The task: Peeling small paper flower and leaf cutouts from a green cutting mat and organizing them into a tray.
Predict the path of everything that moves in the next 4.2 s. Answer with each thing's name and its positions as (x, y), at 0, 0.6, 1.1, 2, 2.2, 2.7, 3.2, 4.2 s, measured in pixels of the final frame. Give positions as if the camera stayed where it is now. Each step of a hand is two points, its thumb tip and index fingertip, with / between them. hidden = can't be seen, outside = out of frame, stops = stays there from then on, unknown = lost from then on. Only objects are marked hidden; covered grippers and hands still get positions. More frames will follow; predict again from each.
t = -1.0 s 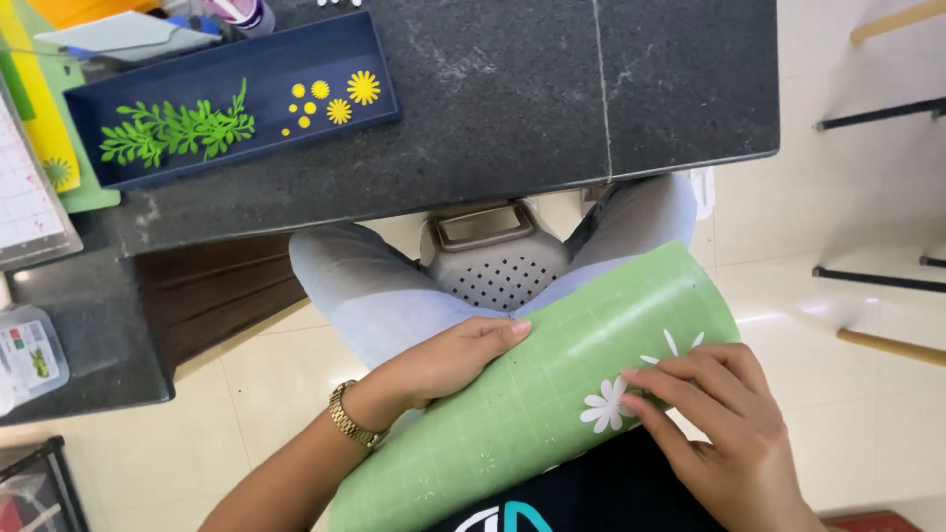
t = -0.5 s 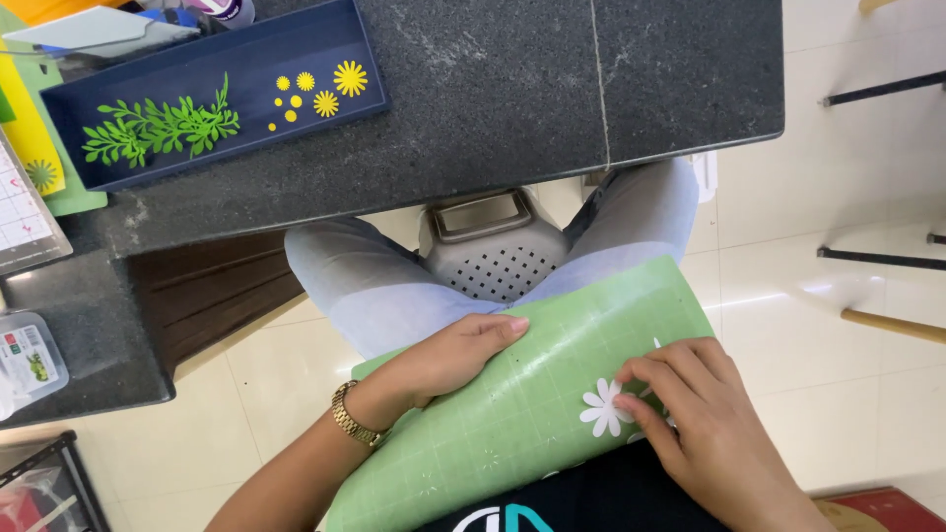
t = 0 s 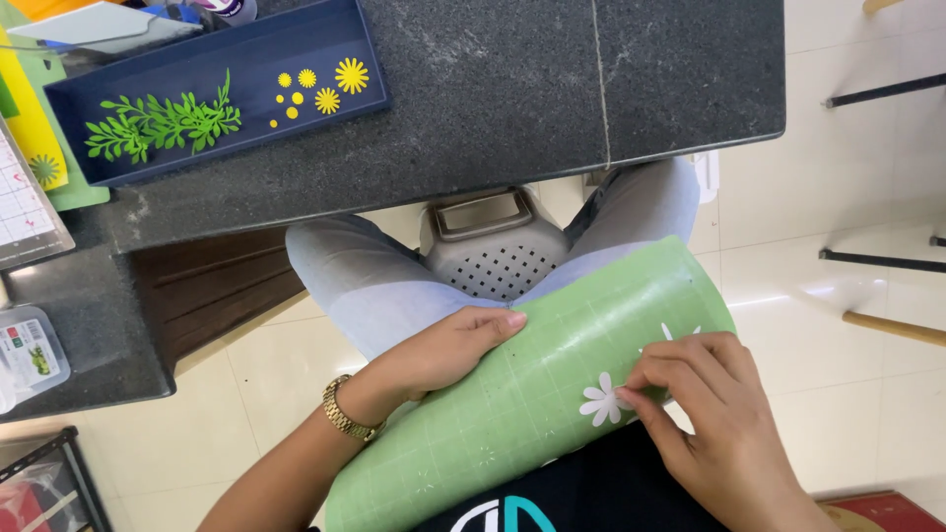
left hand: (523, 317)/(530, 356) (512, 311)/(532, 348) (511, 310)/(527, 351) (537, 323)/(558, 345) (539, 328)/(558, 357) (535, 322)/(558, 350) (534, 322)/(557, 349) (530, 319)/(555, 340)
right hand: (625, 388)/(634, 385) (640, 388)/(648, 366) (626, 372)/(629, 363) (596, 426)/(597, 412) (596, 429)/(601, 422) (600, 425)/(589, 411) (593, 429)/(600, 426) (606, 426)/(583, 386)

